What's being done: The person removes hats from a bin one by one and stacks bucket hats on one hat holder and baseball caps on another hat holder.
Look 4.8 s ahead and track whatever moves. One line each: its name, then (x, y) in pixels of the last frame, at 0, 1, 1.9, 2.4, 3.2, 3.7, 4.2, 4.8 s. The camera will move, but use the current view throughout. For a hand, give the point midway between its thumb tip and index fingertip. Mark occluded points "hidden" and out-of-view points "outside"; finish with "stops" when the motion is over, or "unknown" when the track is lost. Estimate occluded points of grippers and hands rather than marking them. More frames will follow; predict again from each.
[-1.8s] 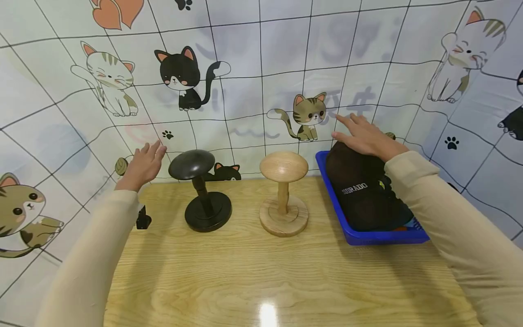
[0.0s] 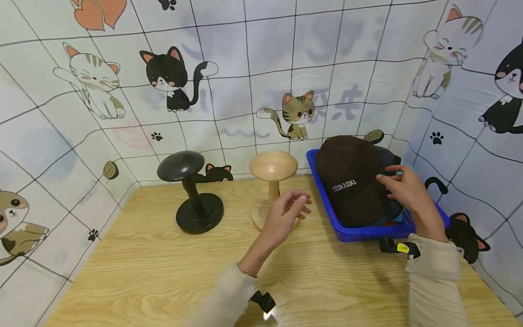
brown Colorado baseball cap: (351, 180) (347, 167) (353, 148) (344, 142) (278, 154) (274, 160) (274, 165) (275, 172)
left hand: (311, 197) (334, 202) (325, 187) (316, 179) (255, 183) (250, 185) (250, 186) (252, 191)
right hand: (387, 169) (378, 168) (393, 156) (387, 154) (317, 164) (308, 171) (306, 175) (302, 182)

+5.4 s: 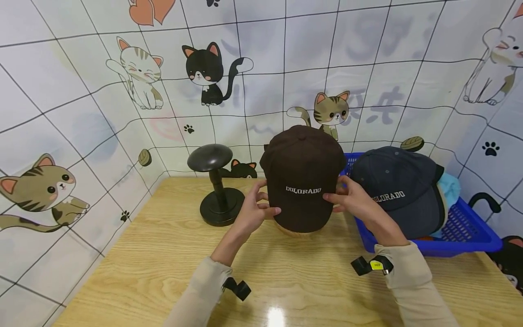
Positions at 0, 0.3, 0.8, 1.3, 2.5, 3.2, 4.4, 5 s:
brown Colorado baseball cap: (302, 177) (302, 183) (300, 188) (298, 192) (296, 198) stops
left hand: (279, 195) (279, 200) (279, 205) (280, 211) (279, 219) (279, 222) (324, 233) (364, 215)
right hand: (329, 187) (326, 192) (324, 192) (323, 201) (320, 218) (327, 214) (415, 173) (429, 180)

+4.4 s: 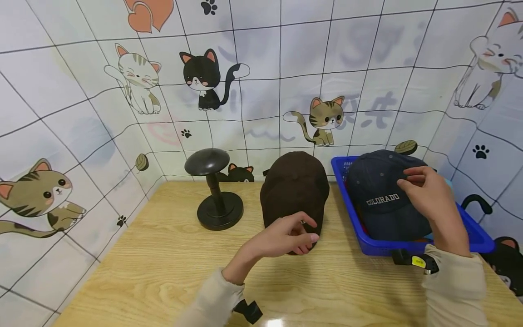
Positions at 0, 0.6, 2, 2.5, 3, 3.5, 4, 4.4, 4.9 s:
navy Colorado baseball cap: (387, 194) (387, 194) (376, 185) (381, 161) (381, 157) (374, 154) (352, 156) (322, 160) (303, 170)
left hand: (321, 235) (359, 216) (366, 203) (356, 195) (351, 192) (347, 187) (325, 188) (296, 192) (277, 195)
right hand: (408, 175) (422, 182) (412, 181) (424, 165) (433, 160) (429, 158) (403, 163) (369, 171) (342, 185)

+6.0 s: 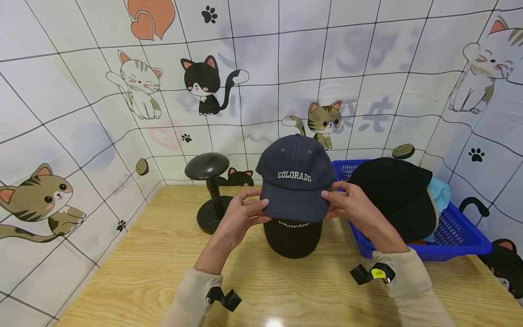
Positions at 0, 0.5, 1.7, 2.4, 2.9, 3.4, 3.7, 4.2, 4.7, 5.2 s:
navy Colorado baseball cap: (296, 177) (296, 183) (295, 200) stops
left hand: (270, 196) (270, 201) (273, 218) (274, 226) (273, 225) (270, 219) (270, 219) (270, 228) (279, 241) (318, 243)
right hand: (328, 190) (325, 198) (320, 219) (318, 223) (318, 222) (317, 224) (317, 223) (319, 221) (340, 201) (396, 182)

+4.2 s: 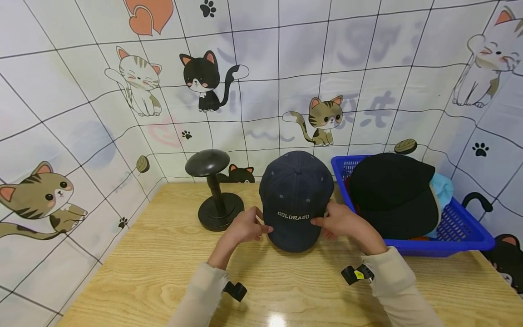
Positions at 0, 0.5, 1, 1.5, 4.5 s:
left hand: (271, 225) (280, 237) (319, 240) (357, 235) (370, 205)
right hand: (320, 217) (341, 198) (398, 178) (430, 184) unknown

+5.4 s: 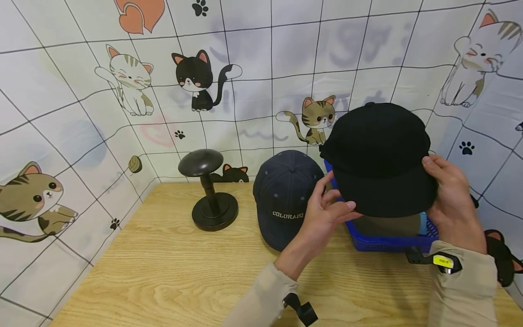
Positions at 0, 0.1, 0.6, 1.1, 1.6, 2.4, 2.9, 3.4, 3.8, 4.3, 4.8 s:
plain black cap: (380, 160) (379, 158) (357, 154) (321, 157) (298, 165) (292, 173) (289, 178) (288, 182) (289, 186) (289, 189) (289, 191)
left hand: (347, 187) (346, 186) (327, 182) (291, 181) (269, 186) (265, 192) (266, 198) (266, 197) (265, 200) (265, 204) (265, 208)

